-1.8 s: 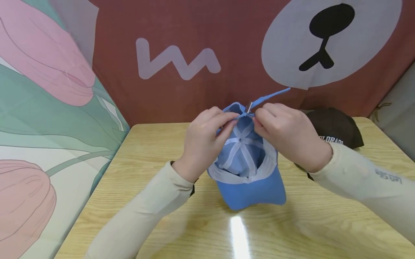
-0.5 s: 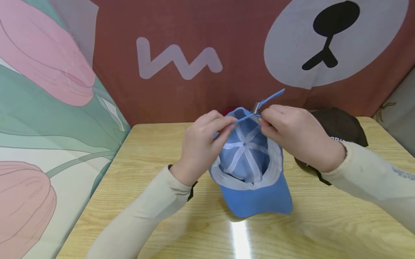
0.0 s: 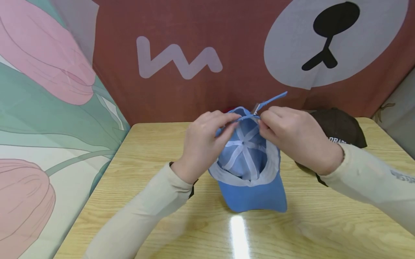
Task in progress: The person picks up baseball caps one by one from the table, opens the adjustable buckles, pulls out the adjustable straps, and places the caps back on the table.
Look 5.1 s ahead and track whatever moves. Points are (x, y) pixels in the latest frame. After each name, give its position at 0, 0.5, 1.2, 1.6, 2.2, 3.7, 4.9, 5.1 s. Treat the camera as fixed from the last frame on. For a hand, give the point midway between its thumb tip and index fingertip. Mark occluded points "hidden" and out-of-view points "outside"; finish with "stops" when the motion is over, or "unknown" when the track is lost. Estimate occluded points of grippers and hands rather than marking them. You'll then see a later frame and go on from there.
left hand: (241, 122) (243, 123) (242, 125) (242, 125) (241, 126) (240, 129) stops
right hand: (267, 126) (273, 124) (273, 126) (273, 124) (276, 123) stops

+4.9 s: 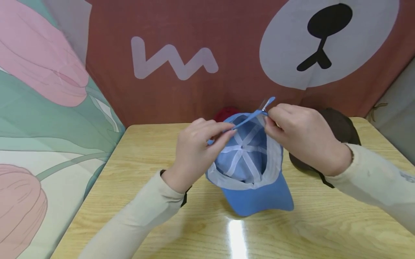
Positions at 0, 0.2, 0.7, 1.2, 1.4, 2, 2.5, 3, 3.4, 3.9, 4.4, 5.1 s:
light blue baseball cap: (247, 164) (248, 165) (251, 162) (253, 161) (254, 159) (254, 160) (253, 159) (252, 151) (252, 147) (251, 146) (251, 145) (252, 152)
left hand: (236, 131) (236, 132) (236, 132) (236, 132) (235, 132) (233, 133) (221, 130) (225, 135) (226, 138) (220, 142) (220, 154) (220, 149)
right hand: (276, 124) (275, 125) (280, 122) (282, 121) (283, 120) (283, 121) (285, 121) (281, 119) (282, 112) (285, 110) (290, 107) (263, 122)

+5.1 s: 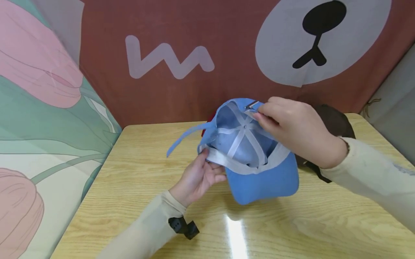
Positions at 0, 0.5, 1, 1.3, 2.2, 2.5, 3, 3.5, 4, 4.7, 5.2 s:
light blue baseball cap: (250, 150) (241, 145) (232, 136) (229, 135) (224, 145) (224, 151) (207, 149) (193, 159) (189, 161) (174, 151) (174, 151)
left hand: (217, 148) (212, 141) (201, 140) (196, 138) (192, 142) (186, 143) (164, 146) (172, 148) (178, 153) (178, 155) (180, 159)
right hand: (260, 120) (267, 121) (283, 135) (278, 149) (274, 178) (266, 179) (240, 177) (222, 182) (209, 181) (203, 170) (232, 161)

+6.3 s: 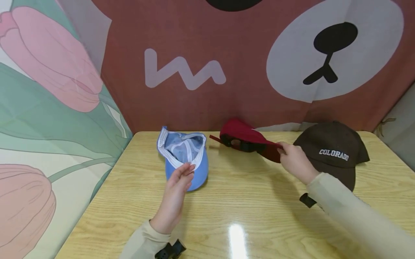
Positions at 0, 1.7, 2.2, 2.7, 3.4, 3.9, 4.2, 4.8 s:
dark red baseball cap: (248, 140) (250, 153) (255, 151) (248, 154) (227, 164) (247, 168) (261, 165) (272, 164)
left hand: (192, 169) (206, 155) (207, 155) (202, 145) (214, 133) (229, 155) (233, 161) (241, 159)

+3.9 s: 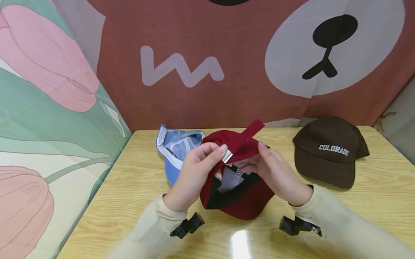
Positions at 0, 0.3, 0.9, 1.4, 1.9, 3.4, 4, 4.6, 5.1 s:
dark red baseball cap: (237, 174) (254, 171) (263, 169) (265, 155) (256, 157) (247, 163) (239, 168) (238, 172) (242, 176)
left hand: (227, 154) (231, 159) (239, 157) (240, 147) (243, 148) (236, 153) (234, 140) (236, 139) (239, 144)
right hand: (247, 146) (256, 142) (259, 152) (257, 134) (254, 139) (251, 142) (254, 149) (249, 135) (249, 139)

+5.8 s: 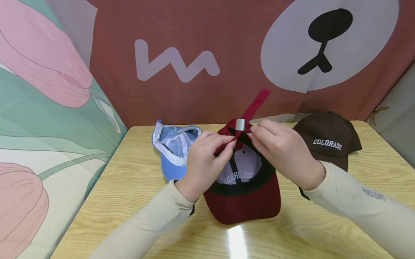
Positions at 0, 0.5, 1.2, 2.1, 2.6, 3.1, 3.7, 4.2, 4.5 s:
dark red baseball cap: (241, 173) (239, 175) (242, 171) (240, 174) (245, 164) (240, 170) (243, 169) (247, 168) (244, 167)
left hand: (237, 141) (236, 135) (234, 135) (238, 131) stops
right hand: (252, 136) (252, 135) (252, 137) (254, 133) (254, 130) (256, 129) (258, 129) stops

